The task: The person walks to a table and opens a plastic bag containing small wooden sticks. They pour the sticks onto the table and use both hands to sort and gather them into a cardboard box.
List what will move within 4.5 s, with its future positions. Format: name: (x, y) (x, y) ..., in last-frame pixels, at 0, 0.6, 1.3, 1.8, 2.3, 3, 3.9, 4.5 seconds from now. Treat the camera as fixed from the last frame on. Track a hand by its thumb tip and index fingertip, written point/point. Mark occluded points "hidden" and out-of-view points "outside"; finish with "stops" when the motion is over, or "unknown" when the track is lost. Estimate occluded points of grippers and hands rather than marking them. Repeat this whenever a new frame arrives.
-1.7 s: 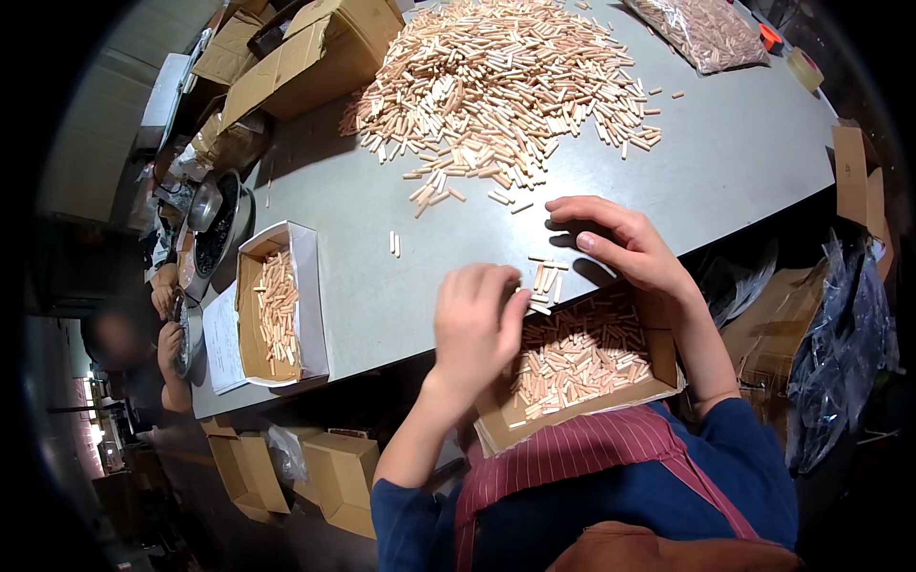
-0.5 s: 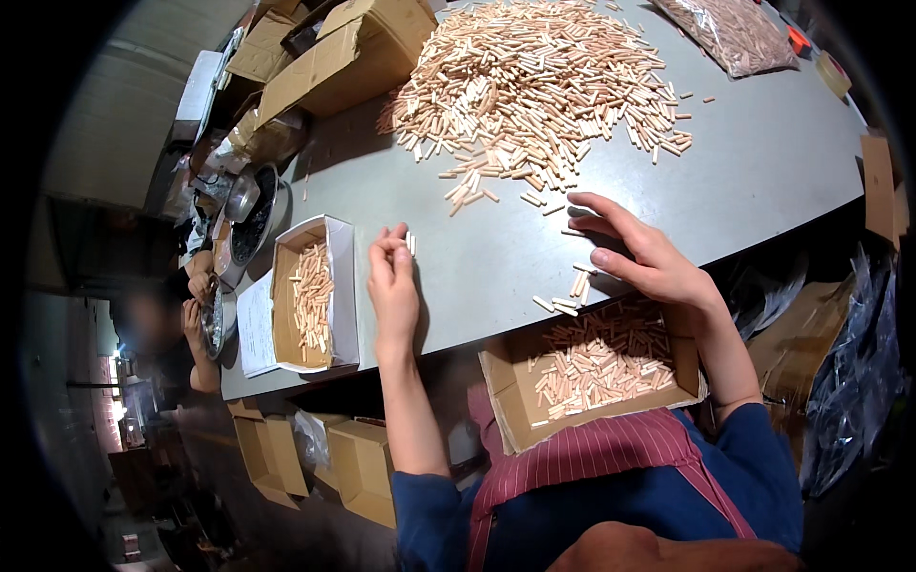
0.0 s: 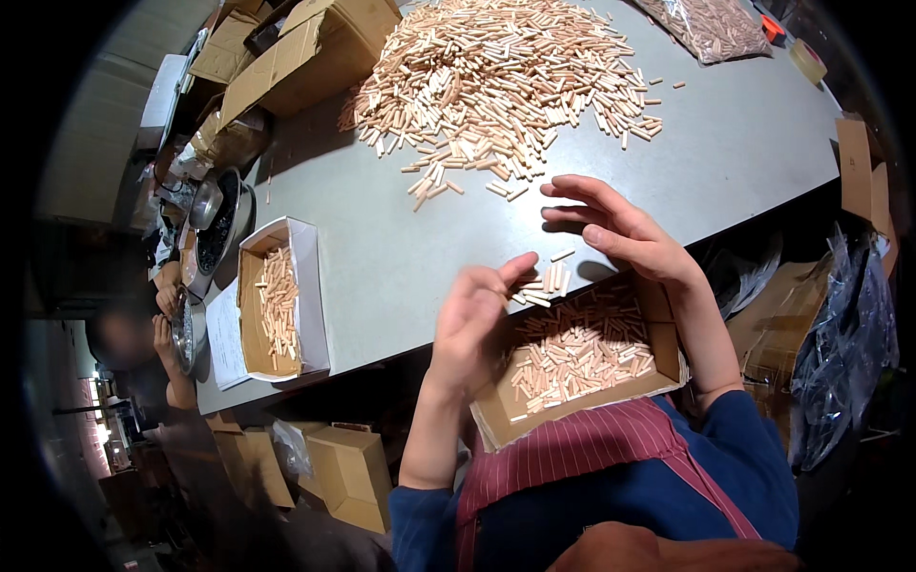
small wooden stick: hidden (475, 273) (484, 154) (489, 176) (491, 181) hidden hidden hidden
left hand: (493, 293)/(500, 287) (474, 275)/(478, 271) (475, 152)/(481, 157) (479, 166)/(493, 190) (469, 174)/(492, 209) (243, 244)/(263, 239) (503, 269)/(431, 208) (508, 231)/(440, 173)
right hand: (588, 233)/(556, 182) (573, 260)/(540, 250) (488, 151)/(497, 162) (499, 176)/(506, 180) (504, 168)/(519, 203) (505, 145)/(495, 125) (494, 201)/(471, 148) (494, 203)/(479, 139)

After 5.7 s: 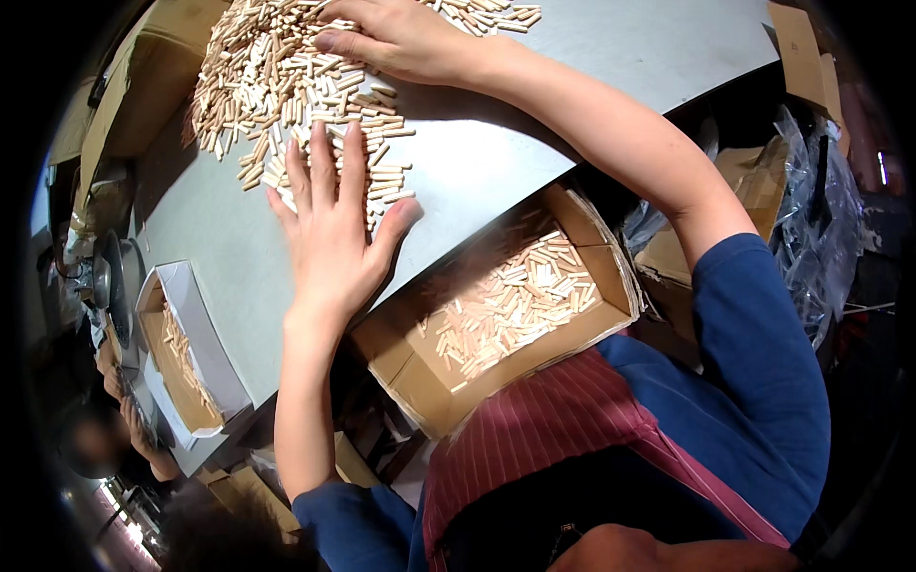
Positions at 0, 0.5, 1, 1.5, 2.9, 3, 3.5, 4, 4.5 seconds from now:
bunch of wooden sticks: (365, 169) (374, 157) (365, 196) (343, 224) (343, 224) (343, 224) (365, 184) (378, 176) (366, 184)
left hand: (411, 201)/(358, 128) (419, 185)/(383, 118) (394, 242)/(331, 176) (310, 274)/(283, 238) (160, 363)/(153, 356) (175, 361)/(164, 351) (396, 204)/(387, 198) (399, 207)/(394, 197) (350, 189)/(345, 181)
right hand: (321, 58)/(318, 34) (351, 57)/(316, 34) (331, 52)/(325, 22) (373, 120)/(370, 103) (359, 92)/(347, 84) (359, 95)/(348, 86) (367, 85)/(351, 74) (357, 88)/(344, 79) (346, 99)/(340, 87)

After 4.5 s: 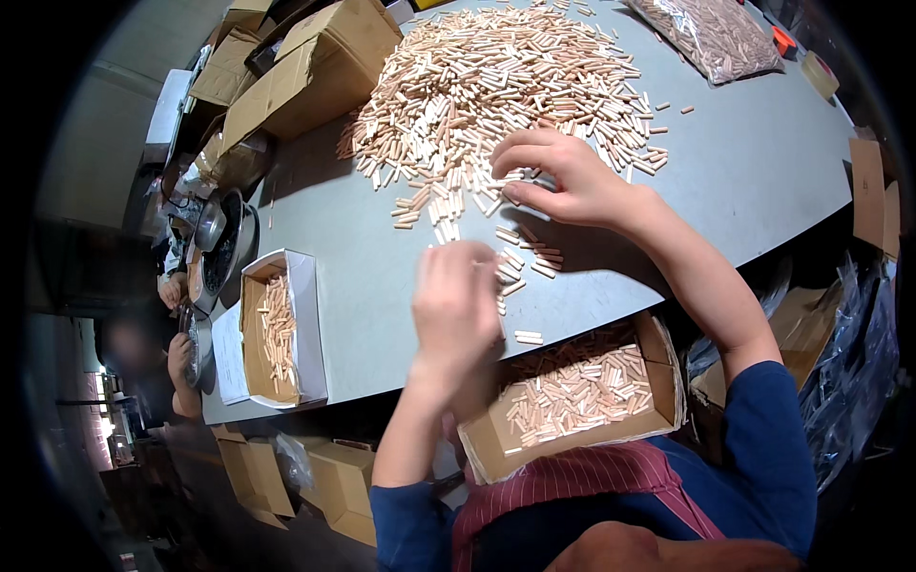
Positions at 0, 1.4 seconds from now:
bunch of wooden sticks: (508, 269) (486, 299)
left hand: (493, 267)/(492, 260) (506, 227)/(515, 232)
right hand: (510, 195)/(504, 180) (505, 207)/(528, 231)

